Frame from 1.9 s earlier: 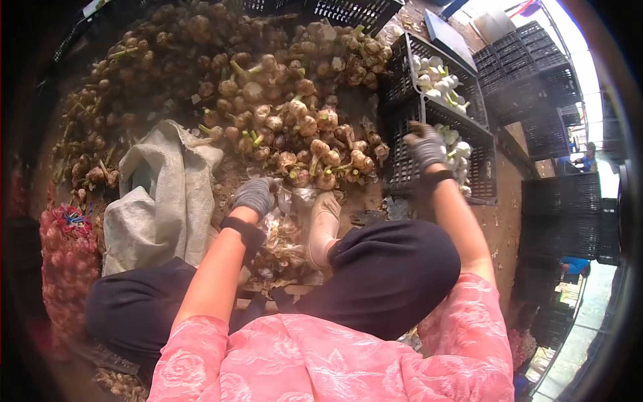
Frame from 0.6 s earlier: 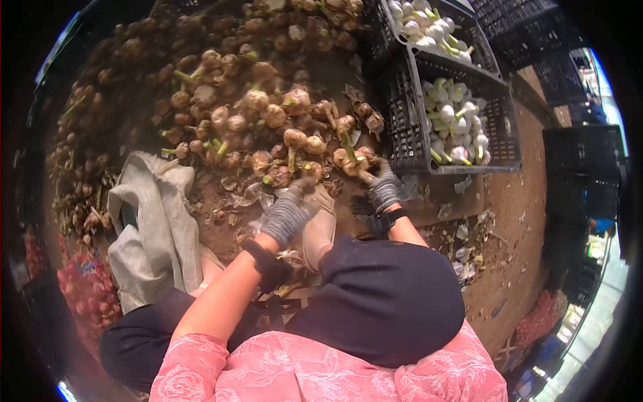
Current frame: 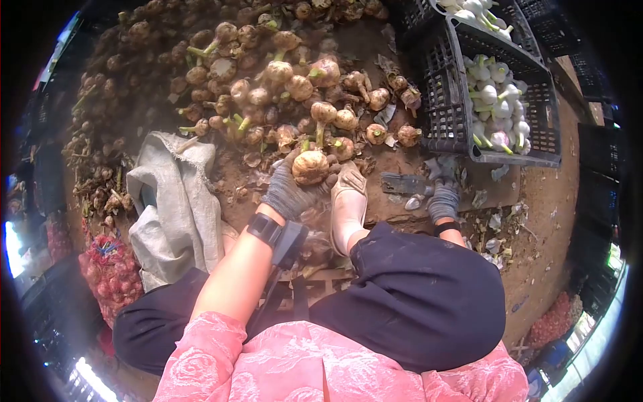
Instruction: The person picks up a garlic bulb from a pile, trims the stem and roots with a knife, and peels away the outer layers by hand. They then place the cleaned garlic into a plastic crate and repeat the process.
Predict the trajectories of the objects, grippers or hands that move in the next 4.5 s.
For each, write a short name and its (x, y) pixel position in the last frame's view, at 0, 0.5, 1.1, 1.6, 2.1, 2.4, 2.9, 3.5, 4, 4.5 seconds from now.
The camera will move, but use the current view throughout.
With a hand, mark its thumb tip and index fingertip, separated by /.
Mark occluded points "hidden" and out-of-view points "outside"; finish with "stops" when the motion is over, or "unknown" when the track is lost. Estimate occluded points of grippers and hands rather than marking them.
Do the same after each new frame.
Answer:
garlic bulb with green stem: (310, 167) (292, 162) (249, 187) (266, 186) (256, 181) (252, 172) (231, 189) (249, 172) (226, 175) (260, 189)
broad-bladed knife: (410, 185) (302, 166) (287, 172) (262, 143) (248, 145) (246, 199) (276, 159) (243, 197) (318, 157) (415, 171)
left hand: (295, 147)/(326, 150) (294, 179)/(287, 171) (232, 169)/(241, 169) (287, 211)/(288, 189) (280, 194)/(266, 160) (263, 179)/(263, 165) (255, 195)/(236, 170) (275, 186)/(248, 163) (246, 184)/(224, 163) (278, 196)/(276, 186)
right hand: (434, 198)/(439, 180) (332, 194)/(323, 168) (288, 189)/(295, 168) (274, 185)/(281, 168) (277, 183)/(278, 161) (291, 198)/(283, 184) (307, 185)/(303, 166) (284, 201)/(278, 183) (350, 176)/(346, 159) (424, 188)/(432, 175)

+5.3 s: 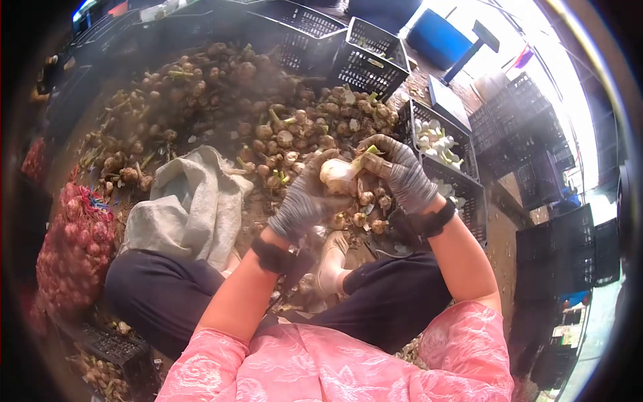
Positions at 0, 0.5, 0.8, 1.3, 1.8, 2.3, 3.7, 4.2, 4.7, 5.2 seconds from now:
garlic bulb with green stem: (339, 175) (308, 163) (296, 160) (291, 160) (294, 166) (281, 154) (290, 167) (281, 175) (288, 178) (279, 179)
left hand: (351, 199)/(337, 150) (329, 184)/(305, 147) (320, 177)/(294, 144) (269, 151)/(306, 148) (277, 158)/(303, 151) (254, 155)/(282, 139) (269, 156)/(293, 152) (259, 155)/(286, 149) (270, 158)/(295, 152) (252, 159)/(275, 151)
right hand: (365, 157)/(360, 152) (319, 148)/(316, 147) (314, 151)/(309, 146) (309, 157)/(305, 147) (312, 160)/(307, 150) (330, 152)/(329, 135) (330, 149)/(329, 142) (305, 195)/(318, 180) (298, 171)/(306, 170) (308, 168)/(315, 163)

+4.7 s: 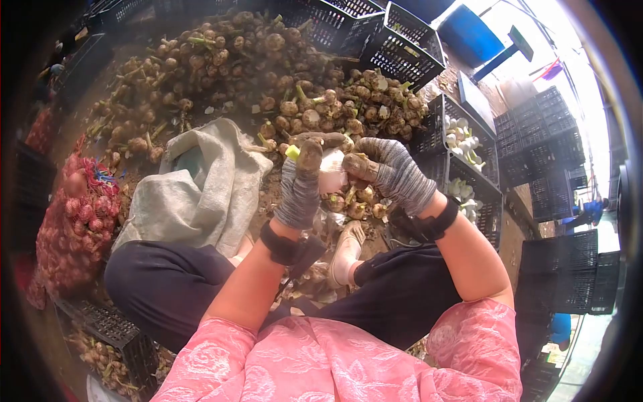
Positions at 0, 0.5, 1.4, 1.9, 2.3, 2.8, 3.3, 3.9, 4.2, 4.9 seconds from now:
garlic bulb with green stem: (330, 170) (319, 171) (306, 166) (460, 174) hidden hidden hidden hidden hidden hidden
garlic bulb with short stem: hidden hidden hidden (374, 203) (368, 203) (360, 188) (390, 159) (381, 171) (381, 178) (386, 175)
left hand: (314, 146)/(338, 140) (290, 144)/(318, 138) (291, 140)/(308, 134) (320, 161)/(324, 162) (339, 202)/(335, 186) (358, 209)/(349, 183) (374, 174)/(364, 151) (358, 170)/(363, 151) (364, 179)/(363, 154) (375, 188)/(357, 146)
right hand: (344, 165)/(348, 162) (352, 161)/(359, 156) (357, 188)/(351, 171) (448, 169)/(455, 163) (358, 210)/(359, 201) (354, 187)/(348, 188) (388, 166)/(377, 154) (392, 175)/(382, 158) (402, 164)/(389, 154) (385, 186)/(388, 167)

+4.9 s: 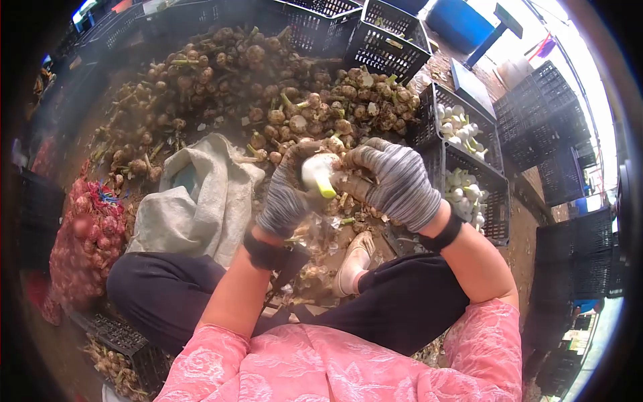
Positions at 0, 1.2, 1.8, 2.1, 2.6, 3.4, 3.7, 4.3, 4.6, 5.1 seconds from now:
garlic bulb with short stem: (320, 173) (302, 173) (349, 180) (417, 158) hidden hidden hidden hidden hidden hidden
garlic bulb with long green stem: (362, 192) (362, 192) (362, 192) (362, 192) (362, 190) (349, 189) (343, 187) (346, 185) (339, 171) (328, 175)
left hand: (339, 187)/(321, 146) (304, 164)/(319, 157) (329, 173)/(339, 158) (327, 173)/(328, 164) (314, 174)/(315, 175) (368, 206)/(349, 167) (373, 207)/(343, 166) (314, 170)/(358, 172) (341, 173)/(343, 158) (345, 192)/(339, 156)
right hand: (347, 184)/(350, 164) (369, 140)/(362, 137) (349, 207)/(350, 172) (412, 165)/(415, 149) (355, 198)/(360, 184) (360, 172)/(359, 171) (359, 175)/(354, 169) (367, 181)/(361, 164) (365, 168)/(360, 163) (374, 160)/(363, 156)

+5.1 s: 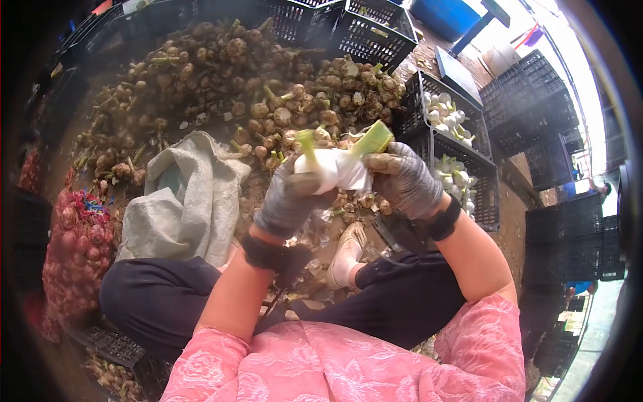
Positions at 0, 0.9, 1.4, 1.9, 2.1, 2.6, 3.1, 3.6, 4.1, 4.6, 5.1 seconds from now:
garlic bulb with long green stem: (318, 170) (327, 173) (330, 178) (319, 172) (328, 178) (319, 181) (305, 163) (435, 149) hidden hidden hidden
garlic bulb with thick stem: (374, 175) (374, 175) (374, 175) (374, 175) (374, 175) (374, 175) (374, 175) (374, 175) (374, 177) (348, 193) (316, 199)
left hand: (338, 187)/(329, 149) (349, 201)/(327, 142) (334, 204)/(334, 146) (307, 173)/(322, 151) (324, 188)/(325, 143) (295, 189)/(304, 153) (286, 165)/(287, 122) (332, 179)/(327, 170) (331, 192)/(328, 191) (349, 180)/(353, 176) (308, 179)/(323, 183)
right hand: (368, 152)/(356, 149) (356, 183)/(362, 161) (356, 172)/(349, 166) (370, 145)/(357, 142) (352, 161)/(345, 151) (338, 172)/(336, 157) (333, 255)/(313, 208) (423, 156)/(433, 152) (368, 182)/(375, 165) (357, 208)/(346, 178) (396, 243)/(405, 235)

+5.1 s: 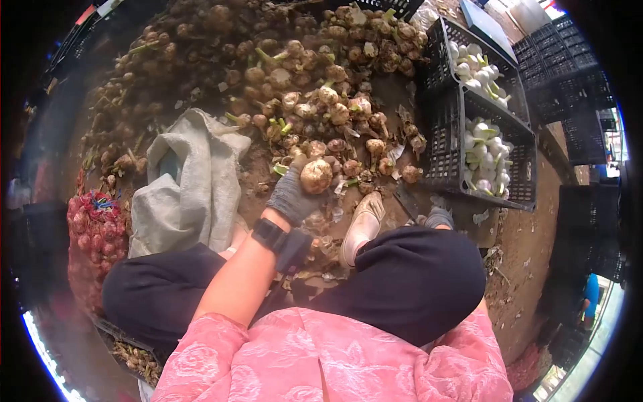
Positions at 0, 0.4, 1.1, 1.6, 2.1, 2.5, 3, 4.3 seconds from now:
broad-bladed knife: (407, 203) (404, 206) (367, 168) (360, 158) (327, 198) (326, 202) (359, 178) (402, 232)
garlic bulb with thick stem: (315, 176) (330, 202) (335, 200) (346, 191) (330, 180) (330, 185) (328, 189) (295, 202)
left hand: (304, 154)/(324, 156) (335, 180)/(332, 181) (338, 193)/(340, 176) (356, 214)/(347, 172) (332, 195)/(337, 182) (338, 204)/(344, 194) (346, 209)/(345, 184) (350, 227)/(330, 127)
right hand: (419, 216)/(430, 207) (416, 220)/(421, 211) (366, 200)/(372, 184) (354, 190)/(350, 180) (365, 196)/(364, 187) (364, 205)/(362, 193) (382, 191)/(383, 183) (311, 159)/(311, 140)

